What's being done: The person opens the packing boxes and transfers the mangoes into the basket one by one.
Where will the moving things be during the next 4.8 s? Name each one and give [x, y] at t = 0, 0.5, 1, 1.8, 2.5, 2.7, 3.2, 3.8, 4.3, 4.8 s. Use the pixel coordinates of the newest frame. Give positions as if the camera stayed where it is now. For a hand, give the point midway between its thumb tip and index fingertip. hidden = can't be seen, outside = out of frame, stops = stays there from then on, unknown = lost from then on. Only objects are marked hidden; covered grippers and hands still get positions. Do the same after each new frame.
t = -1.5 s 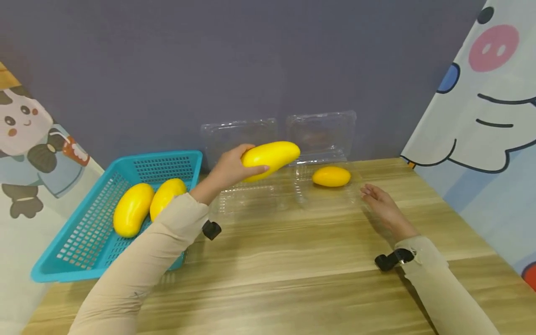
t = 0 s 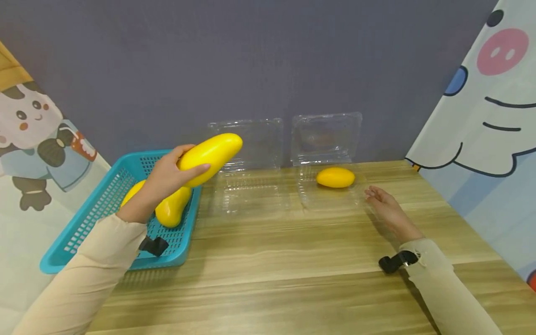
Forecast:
long yellow mango: [209, 157] [188, 155] [172, 157] [155, 160] [147, 169] [148, 170] [148, 172] [155, 174] [157, 174] [161, 173]
left hand: [202, 154] [180, 152] [166, 155] [146, 159] [136, 168] [137, 170] [137, 173] [143, 173] [148, 173] [152, 170]

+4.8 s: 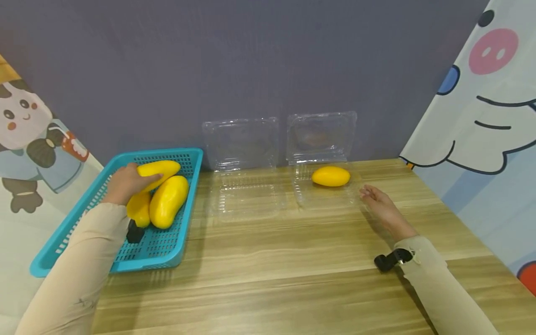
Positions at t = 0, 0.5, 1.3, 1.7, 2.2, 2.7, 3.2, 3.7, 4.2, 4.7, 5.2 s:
left hand: [146, 171] [149, 171] [148, 169] [145, 167] [145, 163] [157, 152] [174, 145] [193, 142] [215, 141] [236, 144] [257, 147]

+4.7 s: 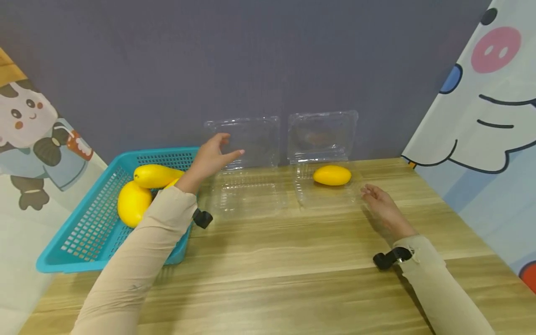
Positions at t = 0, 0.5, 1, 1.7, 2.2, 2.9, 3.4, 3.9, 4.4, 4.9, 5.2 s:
left hand: [237, 143] [258, 146] [276, 147] [288, 154] [299, 159] [317, 168] [323, 172] [325, 172] [327, 173] [331, 173] [332, 172]

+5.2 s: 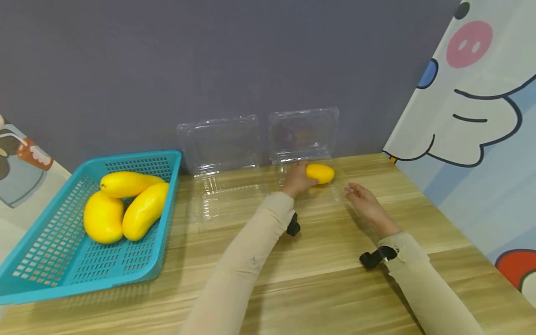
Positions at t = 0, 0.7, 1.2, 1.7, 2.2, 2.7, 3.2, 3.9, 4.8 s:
small orange-yellow mango: [317, 173] [316, 174] [316, 174] [317, 175] [316, 176] [316, 166] [310, 161] [296, 162] [276, 175]
left hand: [316, 171] [315, 174] [316, 176] [317, 182] [316, 182] [316, 171] [310, 166] [295, 166] [274, 177]

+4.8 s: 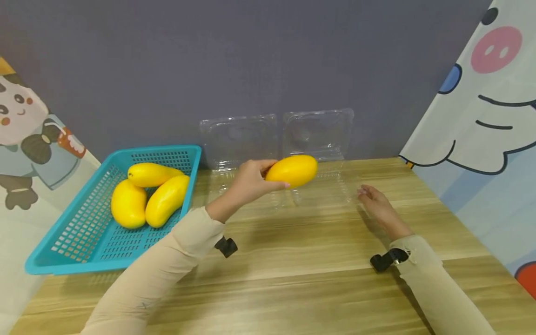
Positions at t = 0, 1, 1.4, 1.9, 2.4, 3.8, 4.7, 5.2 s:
small orange-yellow mango: [291, 172] [237, 182] [210, 189] [197, 197] [182, 201] [140, 214] [143, 228] [144, 232]
left hand: [289, 175] [231, 185] [202, 192] [188, 200] [171, 204] [127, 219] [130, 232] [134, 235]

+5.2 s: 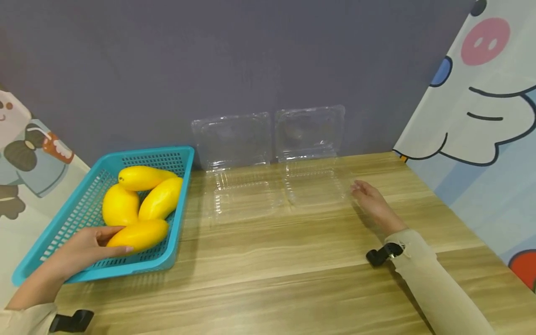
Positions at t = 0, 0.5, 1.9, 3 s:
small orange-yellow mango: [138, 237] [140, 243] [139, 247] [135, 248]
left hand: [128, 240] [132, 245] [130, 252] unknown

